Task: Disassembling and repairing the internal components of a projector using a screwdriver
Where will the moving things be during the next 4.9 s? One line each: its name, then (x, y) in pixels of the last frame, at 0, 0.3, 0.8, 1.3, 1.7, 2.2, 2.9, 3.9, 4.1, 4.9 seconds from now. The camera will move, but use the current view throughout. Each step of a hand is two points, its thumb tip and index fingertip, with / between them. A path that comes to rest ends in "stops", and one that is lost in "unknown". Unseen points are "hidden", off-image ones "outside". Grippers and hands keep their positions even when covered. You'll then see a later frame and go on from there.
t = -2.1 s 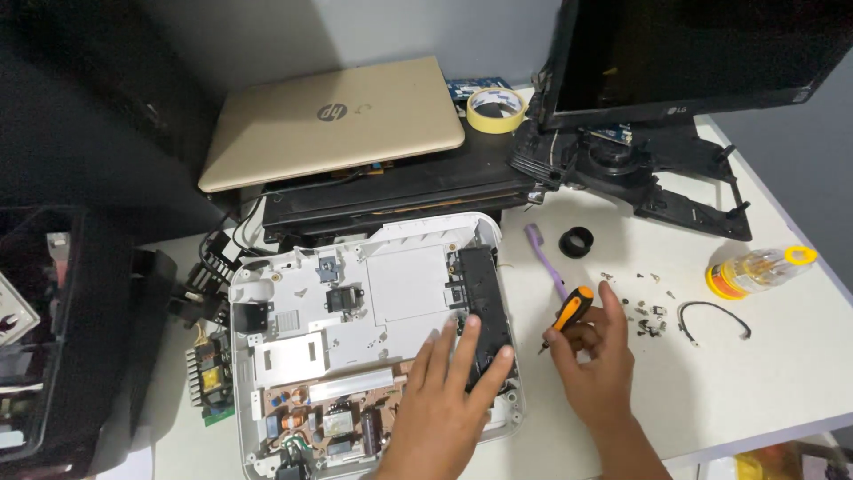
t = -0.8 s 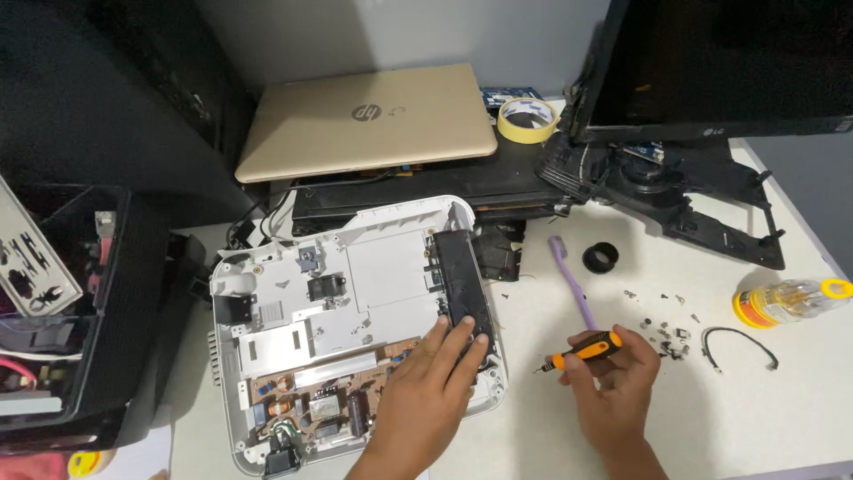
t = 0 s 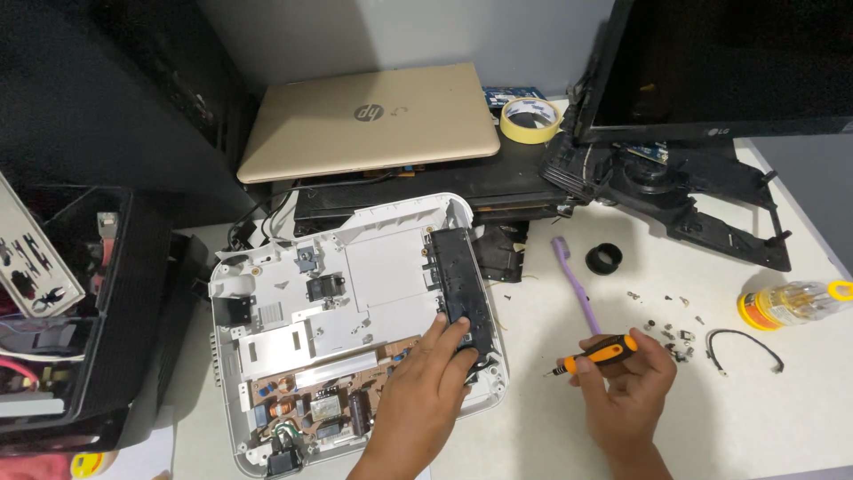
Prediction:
orange and black screwdriver: (600, 355) (597, 355) (595, 356) (716, 359) (740, 336) (748, 332) (704, 329) (693, 328) (709, 333) (660, 357)
right hand: (585, 364)/(633, 338) (583, 365)/(628, 335) (583, 367)/(627, 336) (698, 356)/(765, 364) (725, 337)/(786, 338) (730, 334)/(791, 325) (686, 334)/(740, 315) (677, 334)/(732, 313) (691, 336)/(751, 315) (653, 365)/(651, 357)

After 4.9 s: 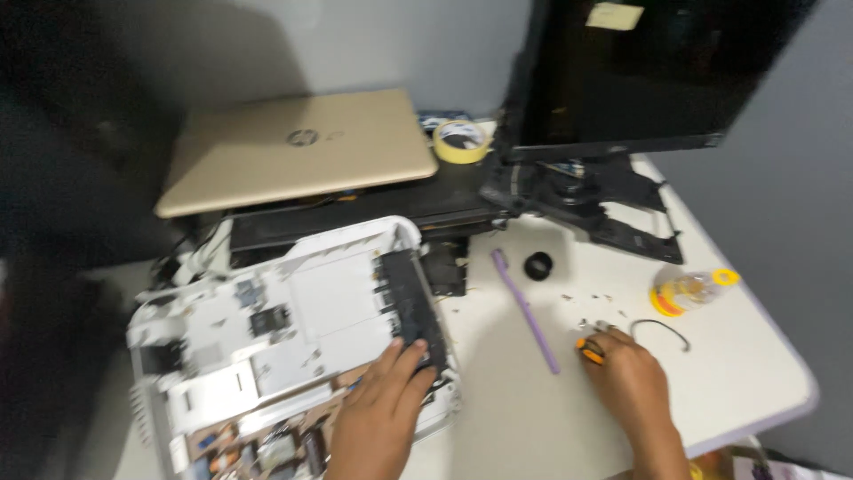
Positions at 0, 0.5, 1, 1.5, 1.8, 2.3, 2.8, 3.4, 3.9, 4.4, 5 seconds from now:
orange and black screwdriver: (592, 352) (523, 409) (474, 414) (465, 420) (473, 420) (465, 418) (468, 419) (474, 416) (473, 414) (477, 415) (469, 415)
left hand: (418, 392)/(431, 370) (412, 391)/(429, 374) (407, 397)/(432, 372) (410, 397)/(431, 375) (410, 394)/(430, 377) (418, 395)/(433, 374) (430, 392)/(437, 371) (422, 402)/(443, 368) (429, 402)/(436, 367) (397, 402)/(437, 363) (409, 393)/(436, 368)
right hand: (587, 360)/(584, 353) (511, 409)/(502, 396) (450, 415)/(451, 404) (442, 421)/(447, 411) (445, 419)/(450, 411) (442, 418)/(449, 412) (444, 418)/(453, 414) (458, 424)/(458, 409) (455, 422)/(458, 411) (450, 412)/(450, 404) (447, 415)/(447, 406)

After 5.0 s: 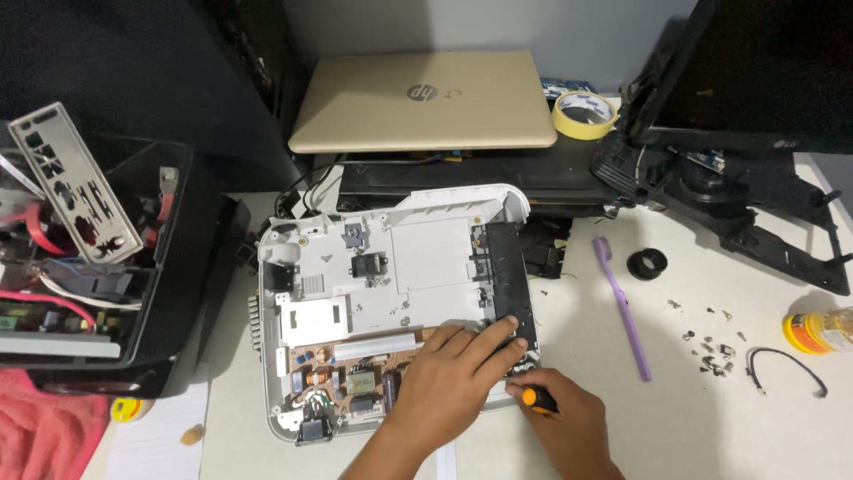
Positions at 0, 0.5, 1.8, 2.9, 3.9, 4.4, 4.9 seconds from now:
orange and black screwdriver: (537, 400) (528, 400) (524, 422) (526, 407) (505, 399) (532, 399) (524, 401)
right hand: (514, 394)/(516, 385) (517, 393)/(515, 384) (527, 416)/(512, 394) (537, 397)/(518, 373) (519, 387)/(515, 381) (527, 395)/(523, 369) (526, 396)/(518, 382)

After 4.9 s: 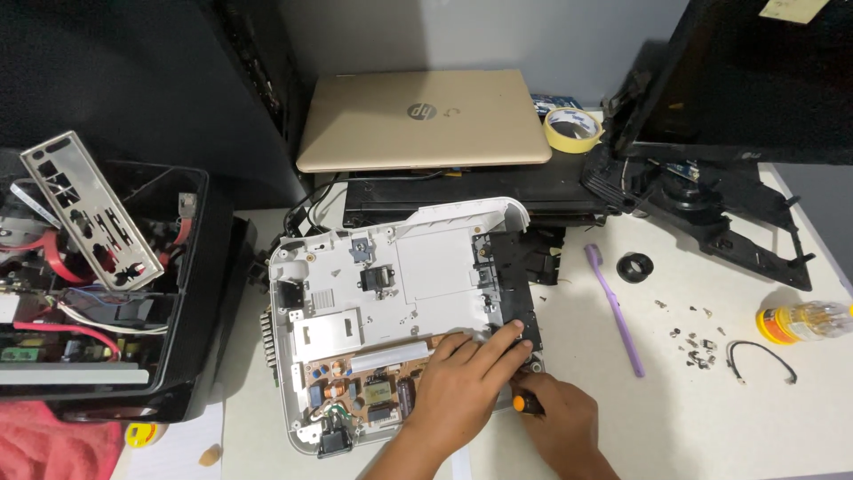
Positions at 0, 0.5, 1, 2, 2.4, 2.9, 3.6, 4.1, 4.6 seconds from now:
orange and black screwdriver: (525, 401) (500, 404) (502, 404) (589, 422) (558, 408) (553, 406) (555, 408) (549, 411) (547, 410)
left hand: (485, 368)/(524, 346) (483, 368)/(523, 344) (483, 373)/(524, 346) (476, 366)/(520, 347) (478, 370)/(521, 347) (478, 371)/(520, 351) (471, 408)/(526, 352) (498, 428)/(487, 418) (493, 416)/(483, 424)
right hand: (527, 396)/(519, 383) (525, 383)/(509, 389) (524, 388)/(512, 376) (561, 414)/(556, 396) (535, 398)/(537, 398) (527, 401)/(533, 399) (528, 406)/(532, 401) stops

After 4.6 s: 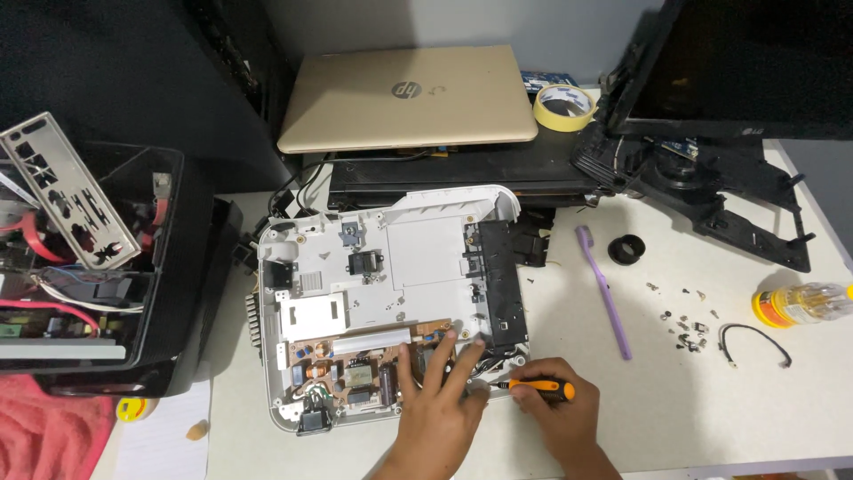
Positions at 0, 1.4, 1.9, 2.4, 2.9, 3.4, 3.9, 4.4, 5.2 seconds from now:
orange and black screwdriver: (540, 387) (580, 395) (616, 401) (613, 390) (608, 395) (567, 422) (561, 406) stops
left hand: (484, 391)/(475, 400) (479, 404)/(485, 388) (507, 384)/(534, 377) (513, 379)/(548, 375) (514, 383)/(511, 395) (529, 388)/(569, 376) (518, 376)/(537, 381) (512, 386)/(513, 382) (516, 372)/(509, 380)
right hand: (515, 384)/(519, 377) (563, 380)/(587, 373) (609, 385)/(638, 377) (610, 374)/(633, 365) (589, 373)/(582, 368) (544, 405)/(545, 408) (539, 391)/(539, 395) stops

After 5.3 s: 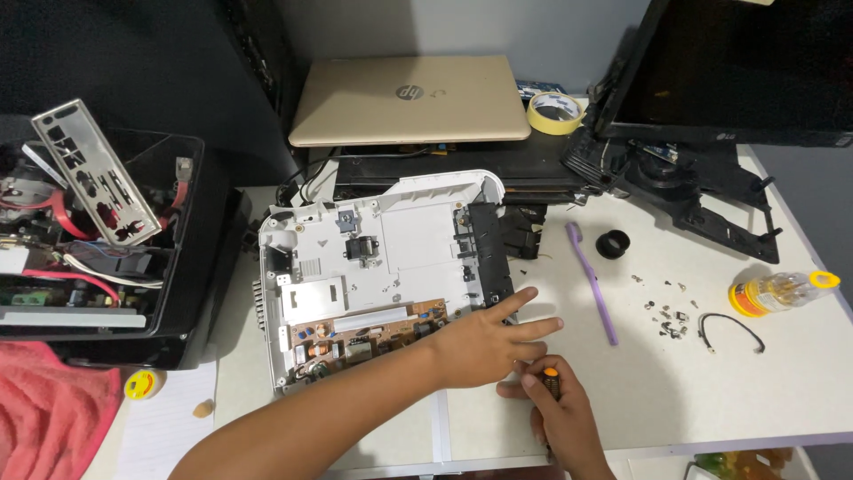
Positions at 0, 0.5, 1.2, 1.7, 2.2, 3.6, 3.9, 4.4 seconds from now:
orange and black screwdriver: (549, 392) (550, 389) (573, 356) (538, 351) (537, 350) (541, 352) (568, 375) (508, 398)
left hand: (508, 358)/(500, 365) (507, 366)/(503, 369) (475, 377)/(475, 371) (475, 372)/(475, 370) (477, 372)/(475, 371) (478, 377)/(479, 359) (479, 383)/(481, 355) (473, 363)/(484, 340)
right hand: (529, 375)/(530, 382) (529, 374)/(531, 375) (600, 345)/(581, 344) (544, 338)/(538, 343) (544, 337)/(538, 341) (550, 338)/(541, 342) (557, 365)/(559, 363) (505, 402)/(479, 367)

